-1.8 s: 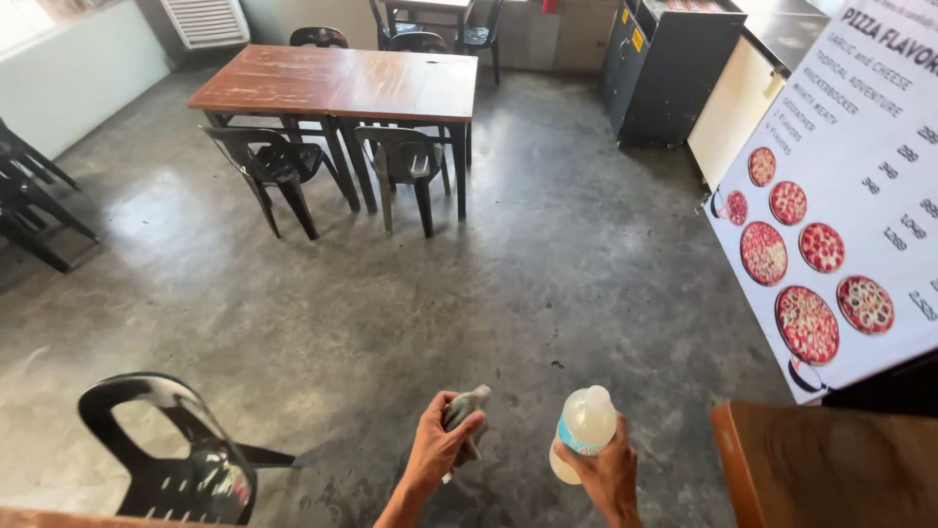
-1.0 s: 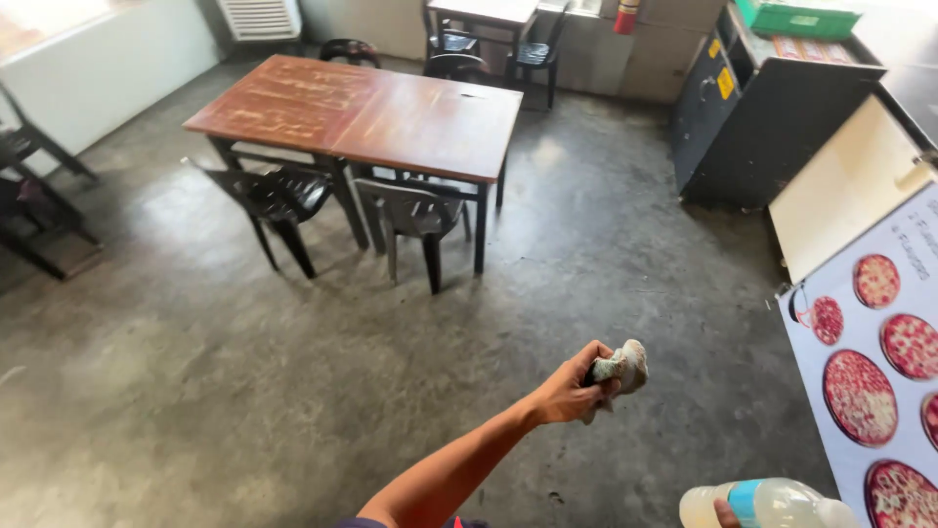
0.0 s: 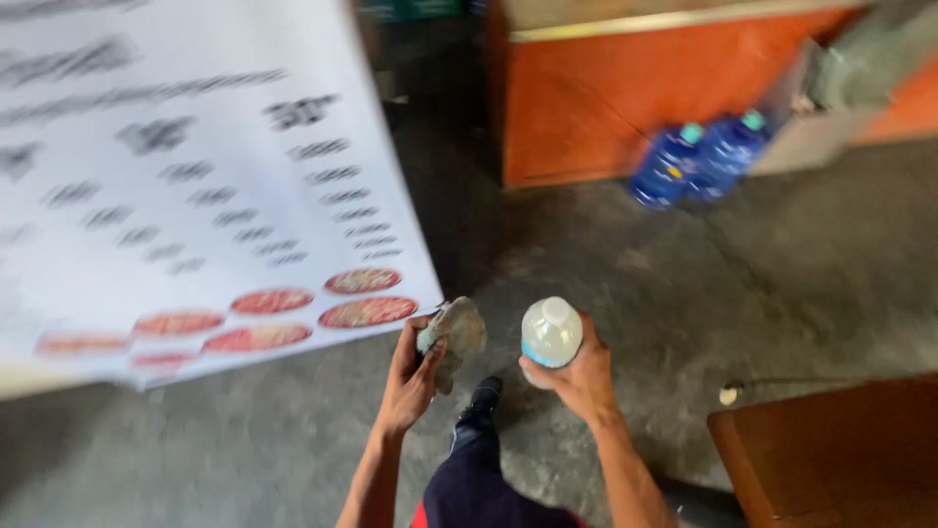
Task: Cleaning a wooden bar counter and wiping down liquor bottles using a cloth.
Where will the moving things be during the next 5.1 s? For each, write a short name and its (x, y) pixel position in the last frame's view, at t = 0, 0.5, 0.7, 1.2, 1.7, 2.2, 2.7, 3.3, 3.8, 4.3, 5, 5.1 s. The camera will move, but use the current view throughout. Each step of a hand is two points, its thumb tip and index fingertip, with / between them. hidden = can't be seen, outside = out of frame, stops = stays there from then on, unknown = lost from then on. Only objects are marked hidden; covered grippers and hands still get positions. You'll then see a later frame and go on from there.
grey cleaning cloth: (454, 337) (493, 234) (549, 228) (666, 216) (915, 195) outside outside outside outside outside outside outside
plastic bottle with blue label: (550, 337) (541, 249) (601, 243) (766, 248) outside outside outside outside outside outside hidden hidden
left hand: (449, 339)/(445, 328) (486, 233)/(487, 227) (544, 226)/(548, 219) (651, 228)/(653, 226) (904, 202)/(902, 202) outside outside outside outside outside outside outside
right hand: (528, 357)/(567, 310) (524, 283)/(580, 279) (572, 273)/(630, 283) (697, 274)/(762, 290) (937, 271)/outside outside outside outside outside outside outside outside

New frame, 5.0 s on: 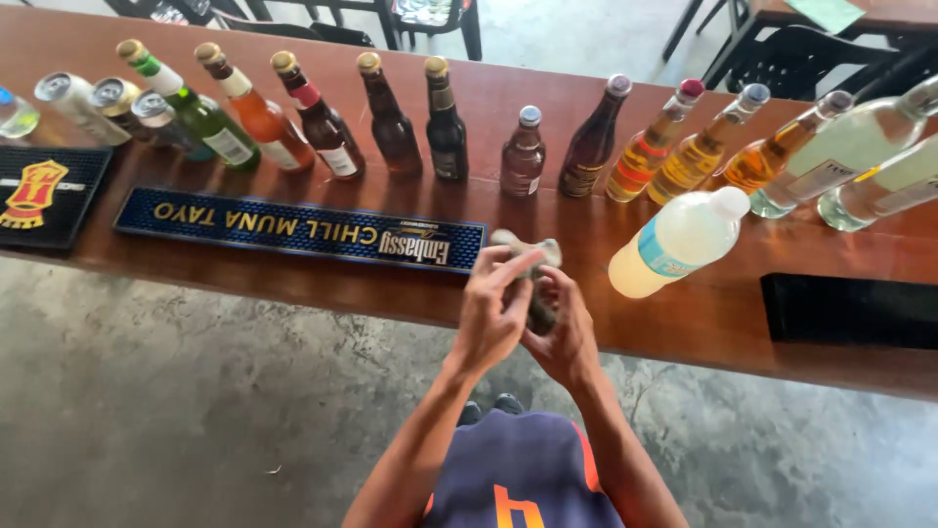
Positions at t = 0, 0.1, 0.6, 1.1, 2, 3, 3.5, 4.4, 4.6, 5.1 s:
grey cleaning cloth: (533, 276) (539, 271) (603, 238) (615, 241) (626, 247) (631, 250) (660, 255) (617, 237) (592, 237) (616, 237)
left hand: (528, 285)/(540, 251) (530, 273)/(540, 245) (483, 251)/(490, 230) (567, 251)/(572, 226) (608, 270)/(619, 236) (610, 248)/(607, 225) (621, 253)/(618, 234) (571, 227)/(577, 213) (567, 219)/(582, 208) (545, 200)/(569, 192)
right hand: (521, 314)/(553, 270) (524, 308)/(539, 262) (581, 274)/(576, 260) (572, 254)/(578, 240) (604, 272)/(609, 260) (597, 291)/(596, 268) (680, 282)/(661, 262) (630, 276)/(626, 257) (570, 272)/(566, 251) (624, 258)/(618, 247)

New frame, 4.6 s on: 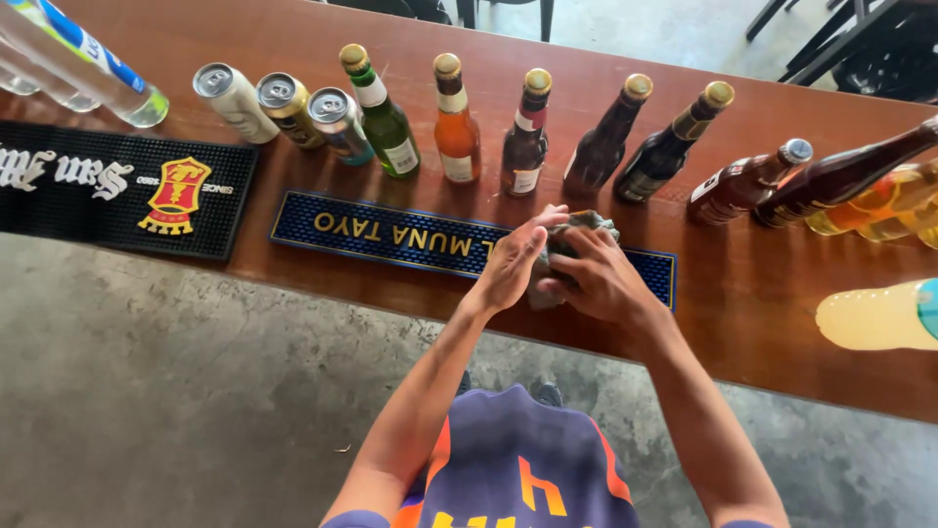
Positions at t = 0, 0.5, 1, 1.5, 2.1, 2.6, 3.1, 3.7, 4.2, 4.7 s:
grey cleaning cloth: (572, 249) (601, 248) (579, 247) (620, 258) (606, 263) (629, 256) (556, 269) (621, 271) (381, 249) (424, 253)
left hand: (544, 230)/(564, 217) (521, 209)/(549, 200) (539, 223)/(565, 217) (513, 225)/(536, 216) (526, 240)/(543, 229) (535, 238)/(552, 225) (524, 248)/(533, 230) (497, 247)/(509, 230) (347, 248)/(351, 224) (347, 237)/(343, 221)
right hand: (548, 286)/(544, 263) (608, 270)/(603, 259) (553, 266)/(562, 248) (625, 273)/(628, 264) (574, 270)/(583, 261) (619, 257)/(628, 259) (559, 283)/(559, 272) (618, 277)/(627, 269) (379, 263)/(381, 246) (429, 262)/(443, 254)

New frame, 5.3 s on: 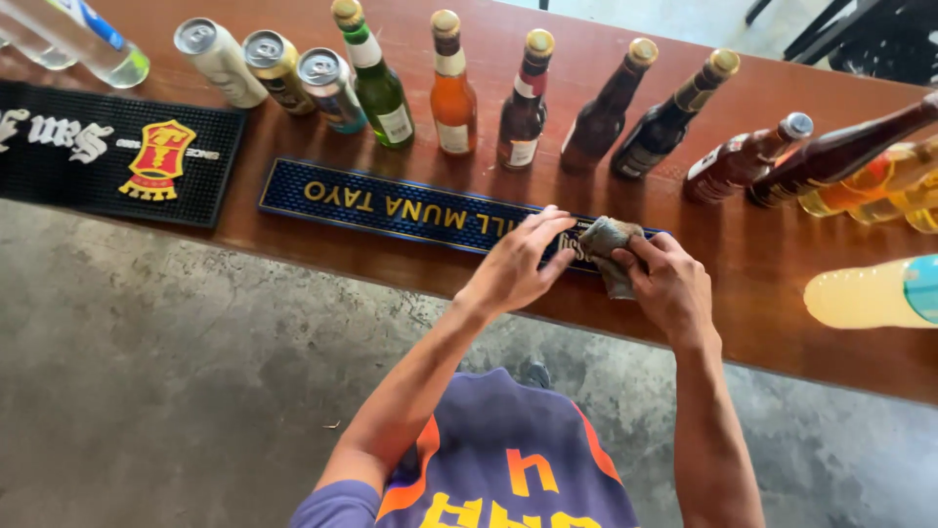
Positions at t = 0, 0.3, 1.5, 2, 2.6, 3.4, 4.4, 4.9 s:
grey cleaning cloth: (613, 251) (468, 212) (359, 234) (375, 229) (351, 213) (341, 227) (610, 271) (793, 301)
left hand: (566, 253)/(568, 223) (454, 235)/(461, 205) (371, 234)/(304, 187) (398, 238)/(365, 199) (360, 219)/(349, 195) (365, 230)/(354, 217) (640, 283)/(639, 255) (814, 336)/(834, 292)
right hand: (620, 253)/(629, 250) (478, 236)/(480, 209) (615, 267)/(635, 238) (603, 259)/(621, 229) (596, 261)/(617, 231) (596, 261)/(614, 229) (674, 270)/(672, 246) (834, 312)/(831, 285)

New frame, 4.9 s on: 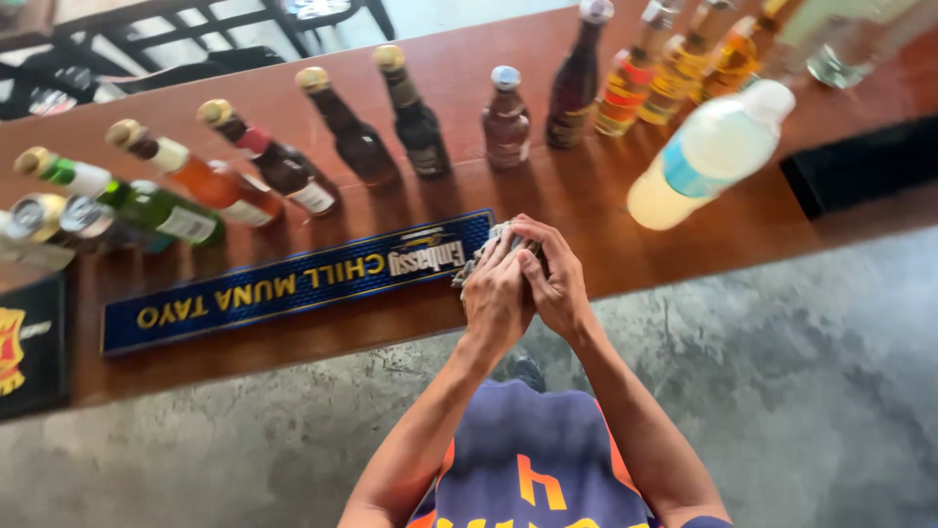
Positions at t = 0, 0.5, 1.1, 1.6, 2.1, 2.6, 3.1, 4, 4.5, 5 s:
grey cleaning cloth: (498, 252) (644, 279) (739, 300) (811, 282) (845, 242) (868, 248) (888, 223) outside outside outside
long black shot-glass tray: (865, 164) (865, 164) (865, 164) (865, 164) (865, 164) outside outside outside outside outside
left hand: (530, 276)/(526, 232) (627, 262)/(643, 254) (731, 310)/(729, 270) (799, 253)/(810, 256) (831, 220)/(852, 197) (904, 229)/(893, 162) (937, 178)/(905, 159) outside outside outside
right hand: (525, 252)/(519, 228) (648, 294)/(675, 259) (764, 304)/(761, 298) (853, 301)/(858, 281) outside outside outside outside outside outside

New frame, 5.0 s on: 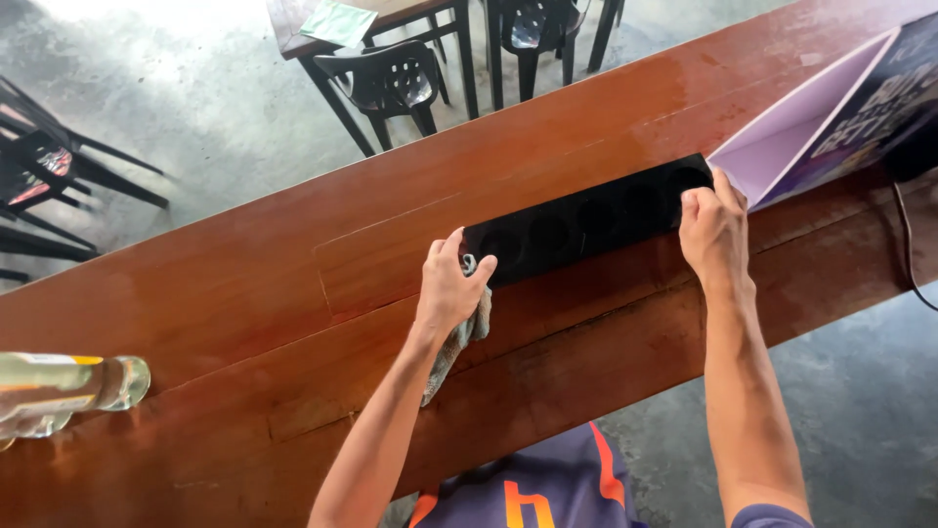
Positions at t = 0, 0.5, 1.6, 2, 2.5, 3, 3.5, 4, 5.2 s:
grey cleaning cloth: (460, 334) (463, 327) outside outside outside outside outside outside outside
long black shot-glass tray: (589, 220) (592, 212) (582, 276) (582, 276) hidden hidden hidden hidden hidden
tall clear glass liquor bottle: (59, 384) (59, 384) (59, 384) (59, 384) (59, 384) (59, 384) (59, 384) (59, 384) (233, 343)
left hand: (491, 257)/(459, 229) (491, 250)/(460, 224) outside outside outside outside outside outside outside
right hand: (691, 194)/(694, 193) (695, 183)/(697, 180) (369, 513)/(331, 495) outside outside outside outside outside outside/(57, 433)

